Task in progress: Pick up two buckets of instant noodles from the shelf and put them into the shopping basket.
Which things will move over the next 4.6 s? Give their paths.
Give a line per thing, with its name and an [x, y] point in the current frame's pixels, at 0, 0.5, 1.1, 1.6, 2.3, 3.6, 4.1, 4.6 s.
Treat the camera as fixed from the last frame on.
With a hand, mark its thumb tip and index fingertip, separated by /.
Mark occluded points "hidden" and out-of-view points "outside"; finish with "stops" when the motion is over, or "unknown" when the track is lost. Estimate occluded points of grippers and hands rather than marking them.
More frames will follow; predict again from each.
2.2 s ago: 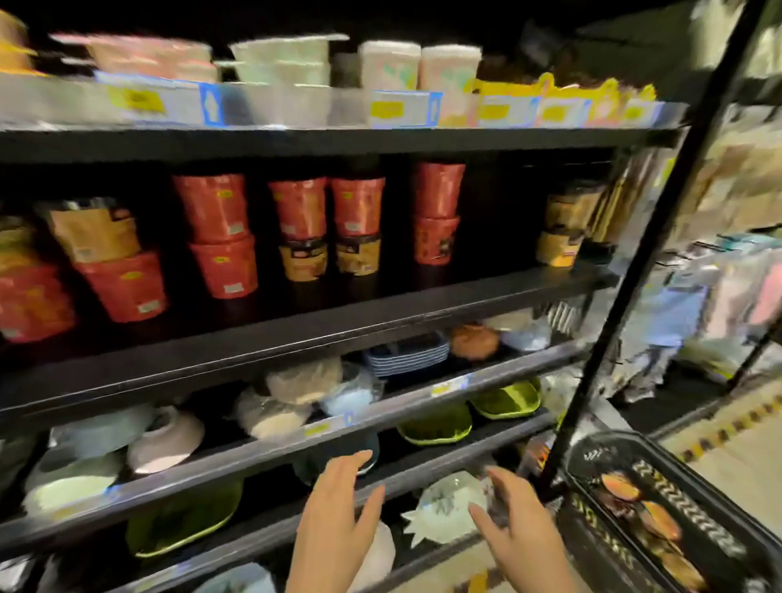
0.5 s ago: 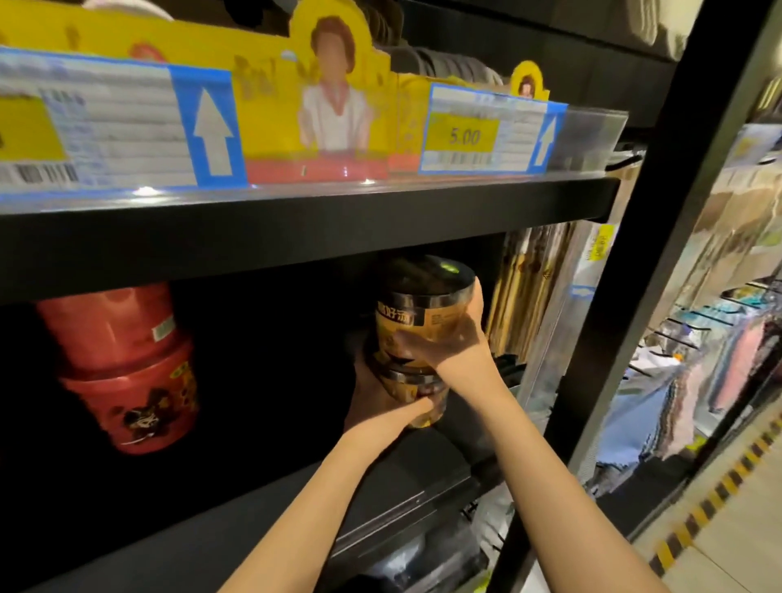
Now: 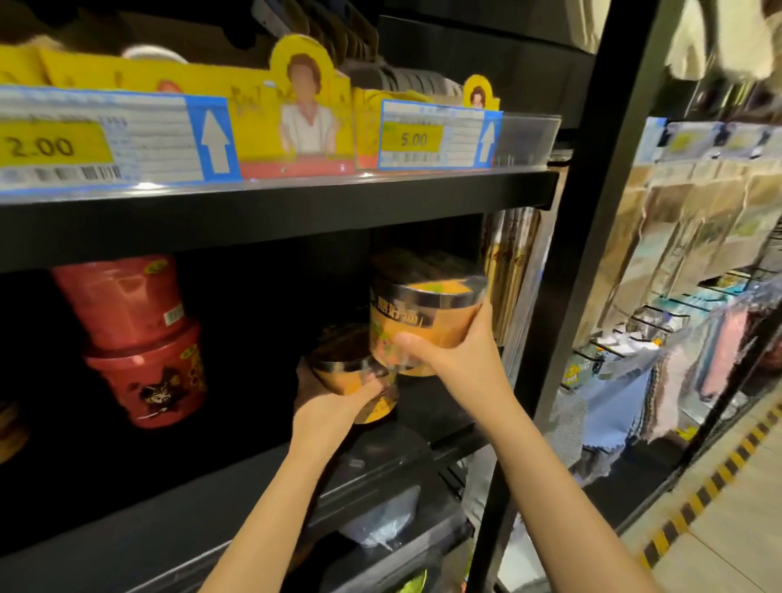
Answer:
yellow noodle bucket with green-striped black lid: [424, 315] hidden outside outside outside outside outside outside
yellow noodle bucket with black lid: [356, 379] outside outside outside outside outside outside outside
left hand: [381, 378]/[333, 372] outside/[367, 513] outside outside outside outside outside outside
right hand: [393, 342]/[457, 275] outside outside outside outside outside outside outside

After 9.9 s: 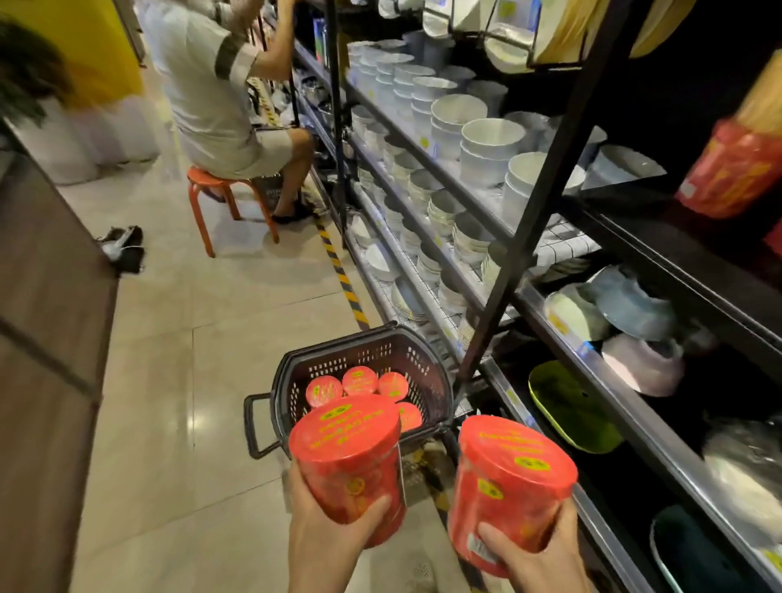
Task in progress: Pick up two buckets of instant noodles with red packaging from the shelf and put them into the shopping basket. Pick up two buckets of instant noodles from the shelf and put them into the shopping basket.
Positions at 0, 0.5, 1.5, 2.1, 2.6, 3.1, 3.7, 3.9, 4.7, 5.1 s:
red noodle bucket: [349, 467] [335, 353] [353, 378] [371, 400] [374, 401] [374, 419] [375, 420] [376, 415] [405, 401] [407, 403]
red noodle bucket: [508, 494] [424, 338] [386, 363] [393, 378] [399, 385] [390, 374] stops
left hand: [396, 510]/[300, 437] [368, 392]/[297, 382] [371, 396]/[336, 392] [384, 416]/[361, 407] [384, 416]/[364, 404] [368, 430]/[358, 420] [366, 430]/[358, 419] [367, 425]/[359, 414] [397, 410]/[388, 396] [392, 404]/[385, 398]
right hand: [463, 545]/[539, 468] [406, 380]/[446, 344] [385, 388]/[406, 367] [389, 400]/[412, 379] [394, 408]/[415, 391] [394, 382]/[416, 384] [395, 366]/[397, 369] [403, 372]/[403, 374] [406, 377]/[408, 370] [405, 371]/[408, 363]

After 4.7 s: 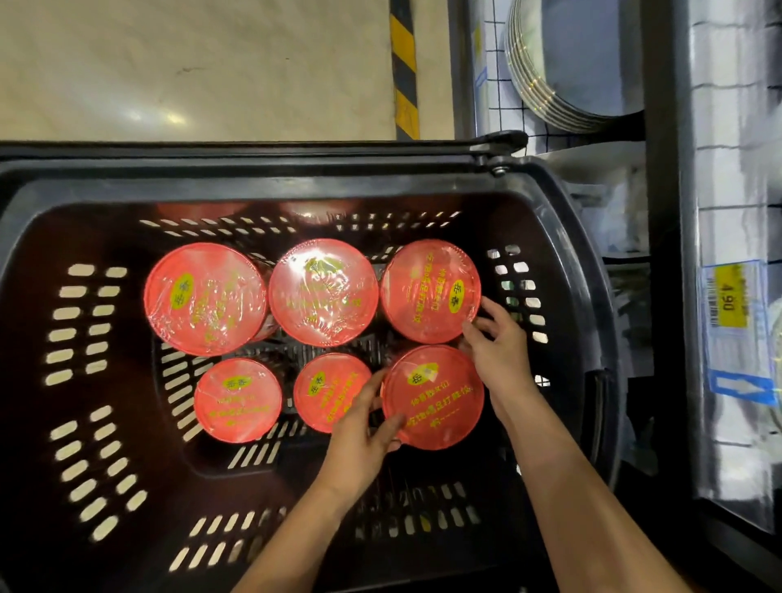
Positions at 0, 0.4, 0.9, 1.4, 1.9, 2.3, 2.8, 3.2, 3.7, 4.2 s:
right hand: [462, 317]/[473, 289] [470, 331]/[486, 295] unknown

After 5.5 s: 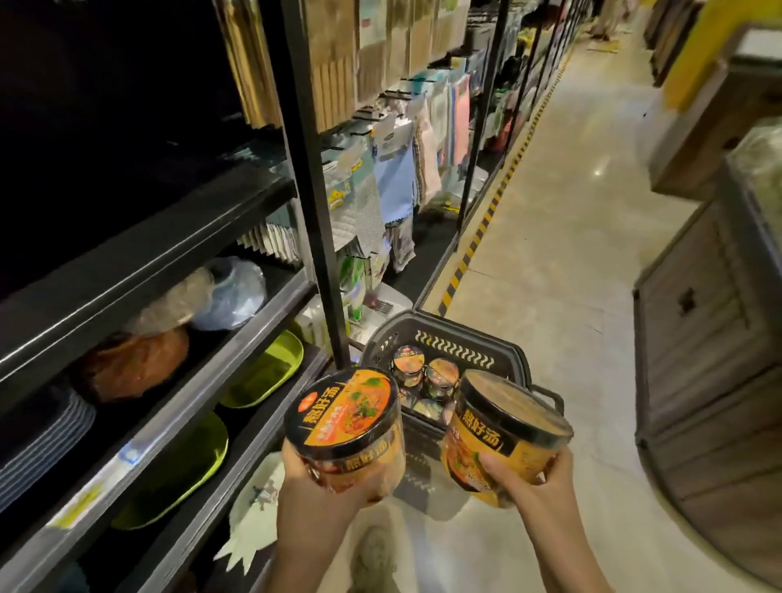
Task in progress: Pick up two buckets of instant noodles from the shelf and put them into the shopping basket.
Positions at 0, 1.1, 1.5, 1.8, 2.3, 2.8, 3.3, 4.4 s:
yellow noodle bucket with black lid: [347, 434] [416, 345] [404, 368] [402, 373] [404, 372] [399, 379] [394, 391] [404, 365]
yellow noodle bucket with black lid: [503, 438] [468, 361] [445, 383] [439, 386] [437, 380] [433, 398] [429, 407] [431, 376]
left hand: [395, 478]/[314, 413] [431, 356]/[398, 339] [412, 377]/[388, 362] [414, 384]/[388, 367] [413, 373]/[394, 373] [395, 380]/[387, 378] [386, 392]/[380, 389] [396, 369]/[391, 363]
right hand: [481, 451]/[534, 413] [455, 357]/[482, 360] [433, 379]/[460, 384] [425, 384]/[453, 387] [431, 382]/[442, 382] [439, 406]/[440, 401] [430, 416]/[435, 419] [442, 388]/[452, 386]

